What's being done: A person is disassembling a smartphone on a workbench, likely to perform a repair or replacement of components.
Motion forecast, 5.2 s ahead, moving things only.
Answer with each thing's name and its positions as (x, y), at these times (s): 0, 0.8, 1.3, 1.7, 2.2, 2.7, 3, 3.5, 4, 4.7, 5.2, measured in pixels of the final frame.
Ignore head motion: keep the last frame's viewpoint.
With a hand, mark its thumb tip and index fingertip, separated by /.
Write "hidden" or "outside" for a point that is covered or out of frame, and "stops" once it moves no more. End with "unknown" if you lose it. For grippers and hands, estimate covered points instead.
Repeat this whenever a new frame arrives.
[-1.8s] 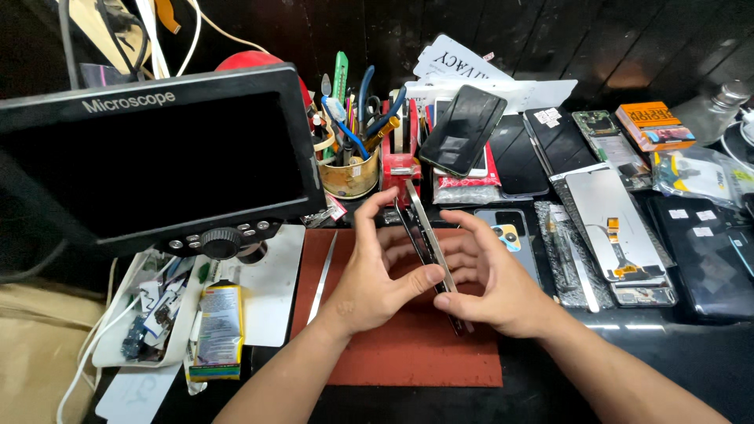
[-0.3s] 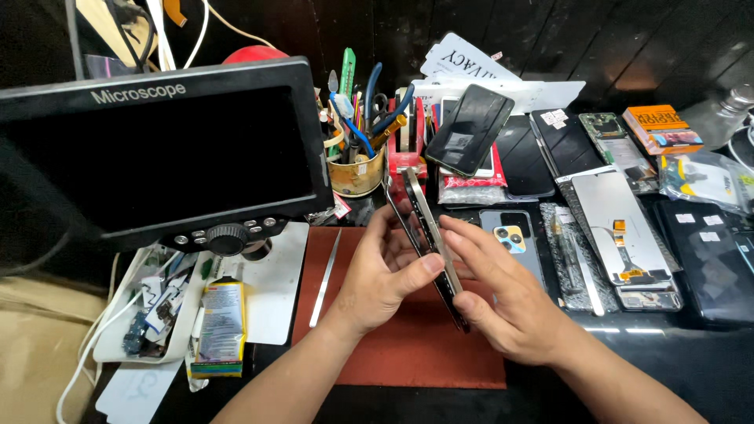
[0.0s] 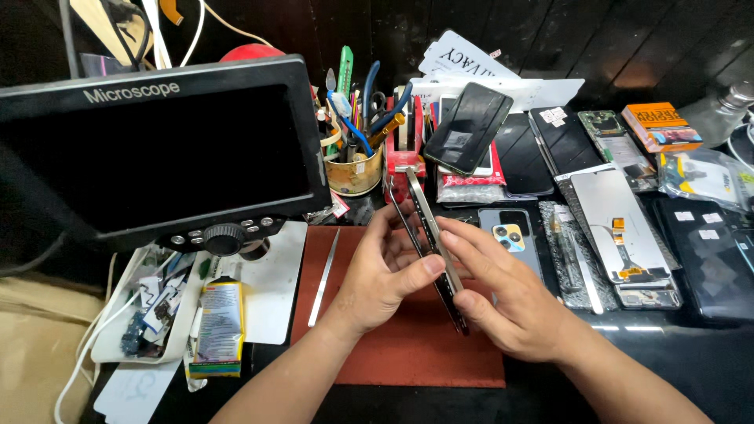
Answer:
silver-framed smartphone with printed screen film: (431, 250) (416, 239) (415, 236) (414, 236) (405, 231) stops
left hand: (436, 263)/(416, 207) (428, 254)/(407, 208) (410, 227)/(395, 207) (415, 232)/(389, 210) (419, 233)/(384, 212) (394, 218)/(383, 206) (395, 220)/(384, 208) (409, 210)/(378, 207) (416, 211)/(371, 199) (417, 218)/(372, 202) (385, 210)/(393, 213)
right hand: (461, 296)/(442, 238) (464, 303)/(442, 235) (481, 290)/(480, 265) (482, 272)/(479, 258) (433, 246)/(431, 238) (479, 264)/(479, 252) (479, 263)/(479, 253) (478, 253)/(470, 252) (445, 243)/(434, 234) (434, 238)/(422, 226) (479, 262)/(477, 251)

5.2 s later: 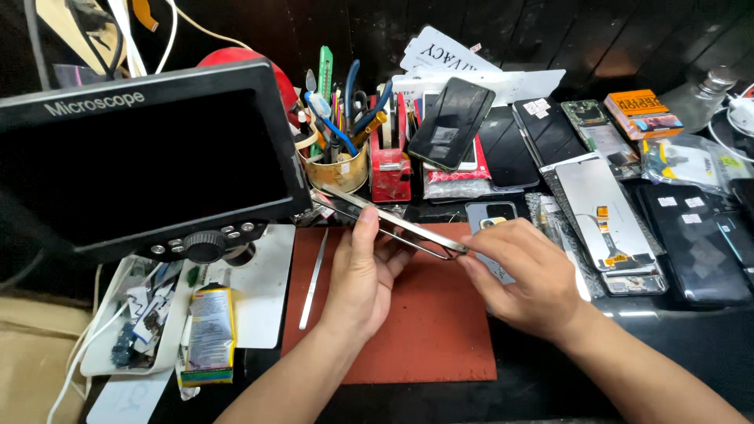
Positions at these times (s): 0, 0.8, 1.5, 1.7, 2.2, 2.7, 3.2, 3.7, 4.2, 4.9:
silver-framed smartphone with printed screen film: (389, 224) (392, 226) (393, 225) (390, 225) (384, 225) (398, 228) (398, 227) (398, 217) (403, 216) (407, 218)
left hand: (370, 207)/(379, 210) (372, 203)/(382, 215) (363, 204)/(385, 211) (362, 203)/(381, 209) (372, 203)/(369, 209) (429, 241)/(357, 199) (440, 261)/(369, 200) (410, 250)/(355, 187) (406, 244)/(365, 194) (402, 251)/(401, 209)
right hand: (465, 254)/(462, 244) (463, 246)/(460, 236) (465, 250)/(464, 243) (462, 246)/(460, 233) (456, 233)/(450, 232) (472, 232)/(459, 222) (424, 218)/(428, 217) (451, 212)/(443, 194) (483, 188)/(483, 205) (449, 194)/(448, 193)

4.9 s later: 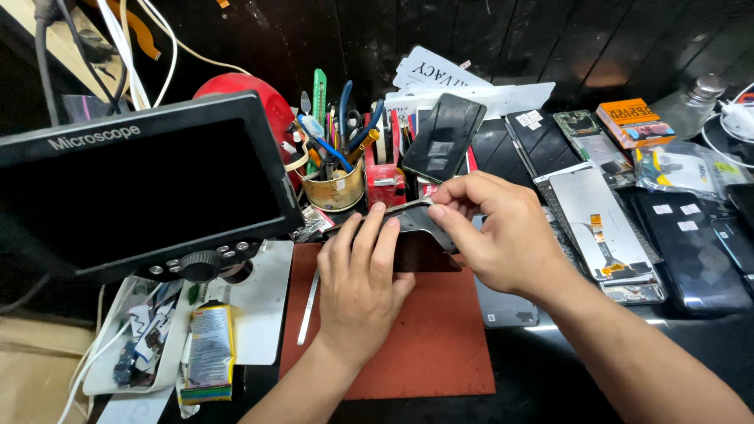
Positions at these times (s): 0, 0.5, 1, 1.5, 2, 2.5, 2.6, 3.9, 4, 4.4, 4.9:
silver-framed smartphone with printed screen film: (398, 232) (397, 232) (402, 251) (451, 282) (473, 273) (474, 264) (472, 260) (471, 266) (471, 266) (471, 264) (486, 267)
left hand: (396, 264)/(391, 224) (395, 252)/(390, 225) (425, 258)/(440, 254) (482, 318)/(493, 315) (469, 251)/(467, 254) (489, 251)/(473, 261) (504, 263)/(489, 273) (447, 213)/(432, 227) (452, 218)/(438, 230) (487, 246)/(469, 253) (471, 211)/(468, 219)
right hand: (438, 207)/(437, 207) (450, 226)/(448, 210) (455, 240)/(461, 242) (507, 337)/(436, 270) (498, 338)/(458, 294) (495, 328)/(461, 285) (489, 322)/(465, 286) (508, 345)/(451, 270) (506, 343)/(451, 267) (499, 339)/(451, 276) (526, 338)/(463, 285)

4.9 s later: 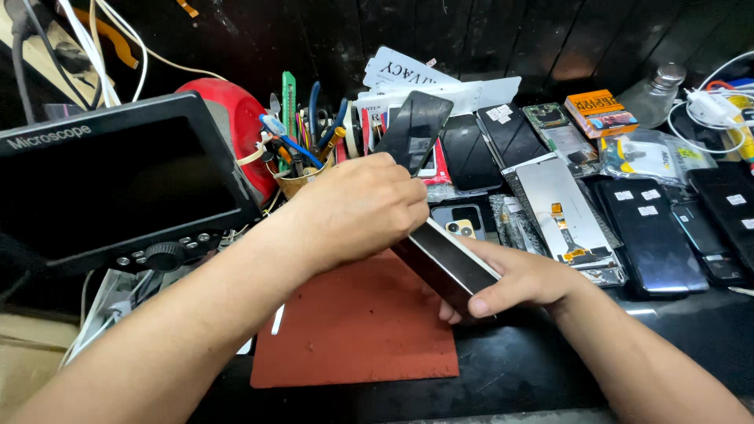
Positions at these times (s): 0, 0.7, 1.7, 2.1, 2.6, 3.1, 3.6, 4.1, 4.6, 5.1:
silver-framed smartphone with printed screen film: (434, 252) (440, 238) (416, 239) (418, 235) (441, 243) (442, 237) (404, 245) (393, 219) (401, 219) (408, 204)
left hand: (415, 199)/(415, 207) (376, 209)/(374, 193) (421, 249)/(386, 203) (441, 267)/(404, 213) (464, 279)/(433, 228) (437, 273)/(409, 224) (365, 226)/(403, 213) (387, 219)/(371, 200) (396, 219)/(378, 203) (382, 209)/(386, 207)
right hand: (469, 318)/(419, 272) (481, 306)/(426, 256) (426, 335)/(416, 217) (431, 303)/(417, 231) (460, 238)/(447, 249) (467, 244)/(453, 238) (419, 293)/(405, 263) (427, 272)/(416, 235) (433, 263)/(425, 234) (468, 229)/(450, 224)

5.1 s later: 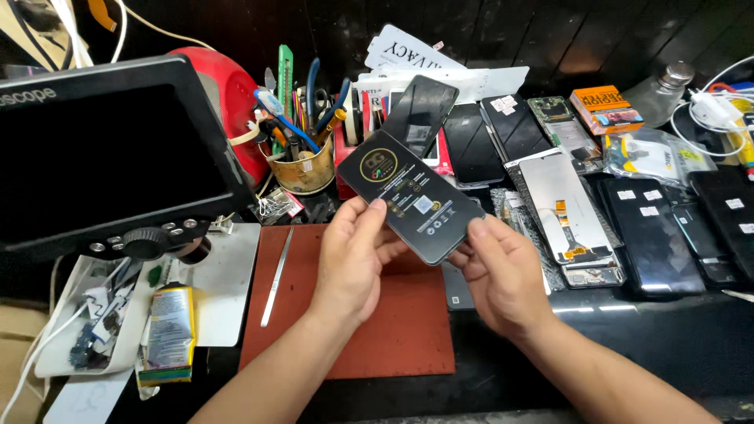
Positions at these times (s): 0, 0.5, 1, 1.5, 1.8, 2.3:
silver-framed smartphone with printed screen film: (410, 197) (393, 214) (392, 218) (388, 207) (400, 220) (378, 220)
left hand: (382, 201)/(386, 199) (364, 202)/(373, 199) (362, 202)/(374, 200) (377, 217)/(370, 196) (388, 229)/(386, 205) (401, 247)/(372, 212)
right hand: (472, 225)/(452, 219) (423, 282)/(419, 239) (416, 292)/(408, 270) (412, 293)/(418, 253) (427, 264)/(418, 254) (396, 281)/(398, 256)

